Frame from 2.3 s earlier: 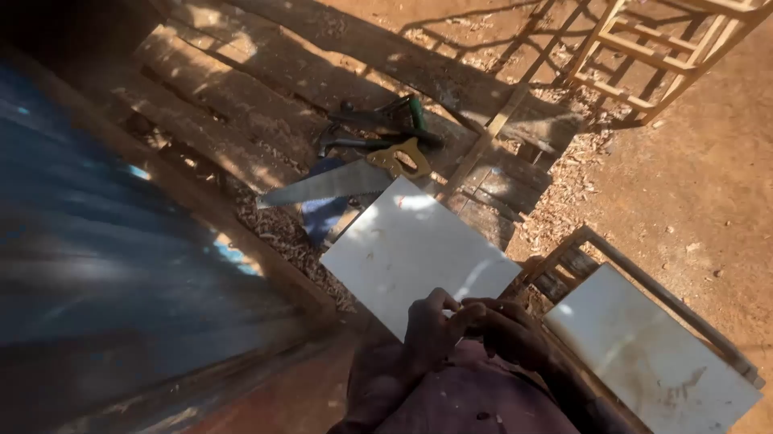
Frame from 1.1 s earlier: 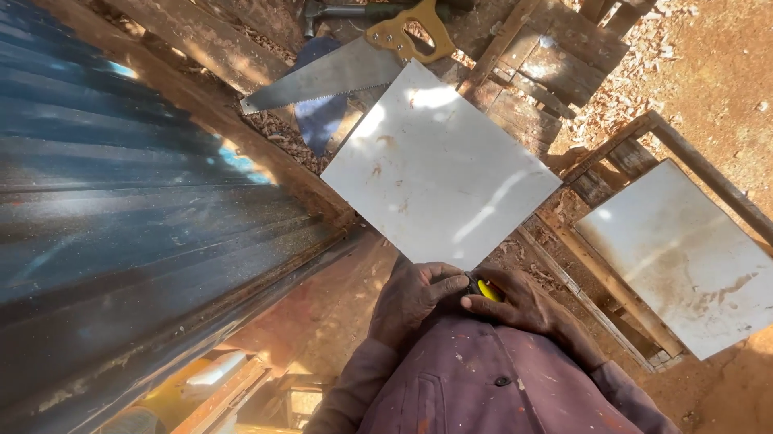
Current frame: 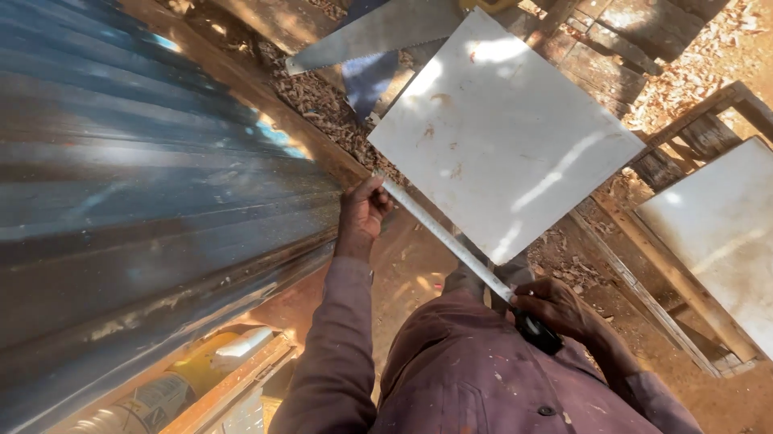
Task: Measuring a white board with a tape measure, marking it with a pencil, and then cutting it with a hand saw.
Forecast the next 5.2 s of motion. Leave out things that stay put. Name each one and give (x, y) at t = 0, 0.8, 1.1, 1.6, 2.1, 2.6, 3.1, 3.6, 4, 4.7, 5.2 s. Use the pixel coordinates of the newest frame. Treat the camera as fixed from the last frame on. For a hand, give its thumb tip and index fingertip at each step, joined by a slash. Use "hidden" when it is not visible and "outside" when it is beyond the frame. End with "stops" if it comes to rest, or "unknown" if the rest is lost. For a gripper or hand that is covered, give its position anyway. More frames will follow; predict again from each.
black and yellow tape measure: (539, 330) (520, 283) stops
red pencil: hidden hidden hidden hidden hidden hidden hidden (557, 238) (532, 245) (519, 242) (518, 240)
left hand: (383, 178)/(379, 185) (416, 184)/(431, 198) (433, 192)/(441, 199) (439, 192)/(456, 203) (496, 245)/(508, 249) (513, 233)/(511, 232) (499, 244)/(506, 236) (502, 251)/(509, 238) (503, 241)/(512, 267) (501, 240)/(518, 255) (497, 248)/(513, 257)
right hand: (509, 301)/(504, 310) (484, 266)/(488, 280) (490, 261)/(497, 274) (486, 261)/(491, 276) (495, 259)/(499, 272) (510, 245)/(515, 271) (533, 241)/(532, 268) (586, 206)/(537, 234) (510, 236)/(508, 236) (507, 241)/(507, 238) (508, 242)/(508, 239)

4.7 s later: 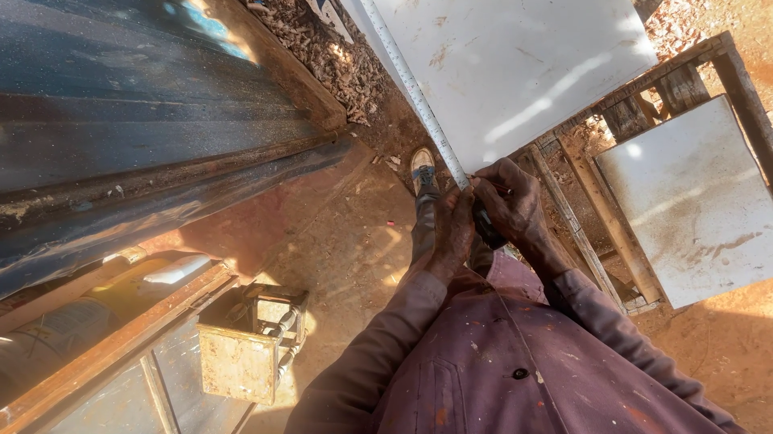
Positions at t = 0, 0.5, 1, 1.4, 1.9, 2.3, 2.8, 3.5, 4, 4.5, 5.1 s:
black and yellow tape measure: (486, 224) (485, 225) (484, 227) (490, 224) (471, 219) (531, 212) (600, 202) (629, 161) (653, 149) (642, 151) (622, 157)
red pencil: (489, 180) (489, 178) (490, 180) (521, 189) hidden hidden hidden hidden hidden hidden (692, 64)
left hand: (470, 177)/(485, 195) (462, 186)/(477, 197) (460, 191)/(475, 198) (472, 185)/(483, 175) (465, 182)/(478, 175) (542, 158)/(559, 157) (609, 125)/(625, 134) (621, 97)/(631, 102) (637, 91)/(645, 106) (618, 103)/(615, 132) (604, 105)/(602, 134)
right hand: (477, 178)/(477, 174) (478, 179)/(478, 175) (480, 179)/(478, 176) (503, 167)/(497, 167) (523, 187)/(504, 208) (545, 176)/(536, 196) (603, 160)/(589, 166) (633, 113)/(634, 145) (636, 105)/(635, 133) (680, 93)/(676, 98) (684, 55)/(673, 58)

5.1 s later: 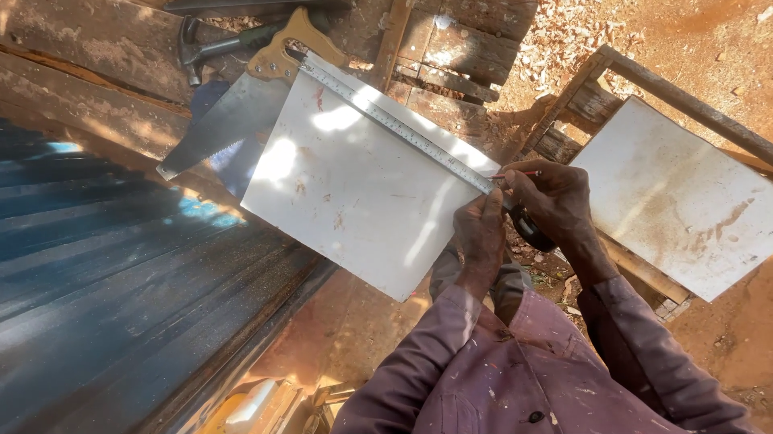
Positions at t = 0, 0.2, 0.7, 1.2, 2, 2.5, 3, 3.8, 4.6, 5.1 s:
black and yellow tape measure: (530, 229) (528, 231) (527, 232) (527, 232) (477, 289) (419, 306) (364, 323) hidden hidden hidden
red pencil: (517, 174) (515, 177) (507, 179) (507, 179) hidden hidden hidden (530, 337) hidden hidden
left hand: (494, 193)/(506, 214) (494, 194)/(507, 213) (495, 194)/(507, 206) (495, 192)/(507, 205) (446, 237)/(456, 253) unknown
right hand: (505, 171)/(502, 171) (507, 177)/(505, 171) (506, 179)/(504, 174) (505, 180)/(504, 176) (463, 254)/(465, 237) unknown

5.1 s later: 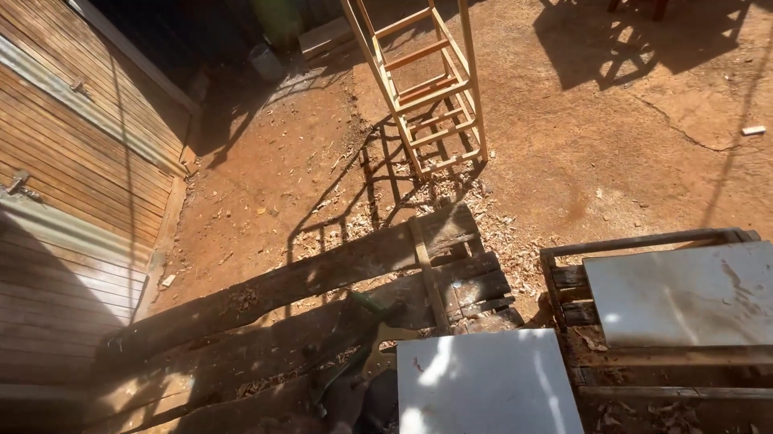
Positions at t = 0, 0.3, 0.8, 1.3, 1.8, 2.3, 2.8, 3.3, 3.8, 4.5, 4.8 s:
hand saw with yellow handle: (378, 380) (362, 423) (346, 423) (492, 420) outside outside outside stops
left hand: (365, 384)/(365, 390) (347, 394)/(347, 401) (326, 414)/outside outside (564, 379)/(543, 337) (547, 370)/(538, 332) (557, 371)/(540, 330) stops
right hand: (588, 387)/(586, 364) outside outside outside outside outside outside outside outside outside outside

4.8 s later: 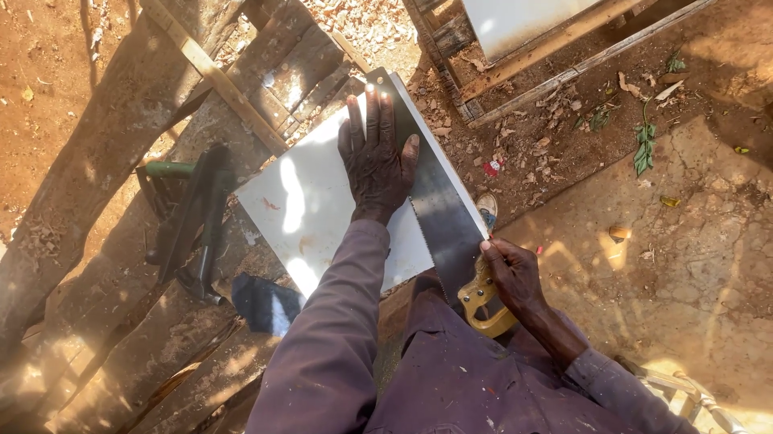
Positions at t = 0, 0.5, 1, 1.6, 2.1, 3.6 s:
red pencil: (536, 251) (539, 251) (542, 250) (538, 248) (500, 177) (493, 237)
right hand: (486, 244)/(476, 256) (486, 246)/(477, 255) (484, 244)/(496, 270) (485, 244)/(492, 268) (514, 165)/(500, 166) (505, 249)/(484, 236)

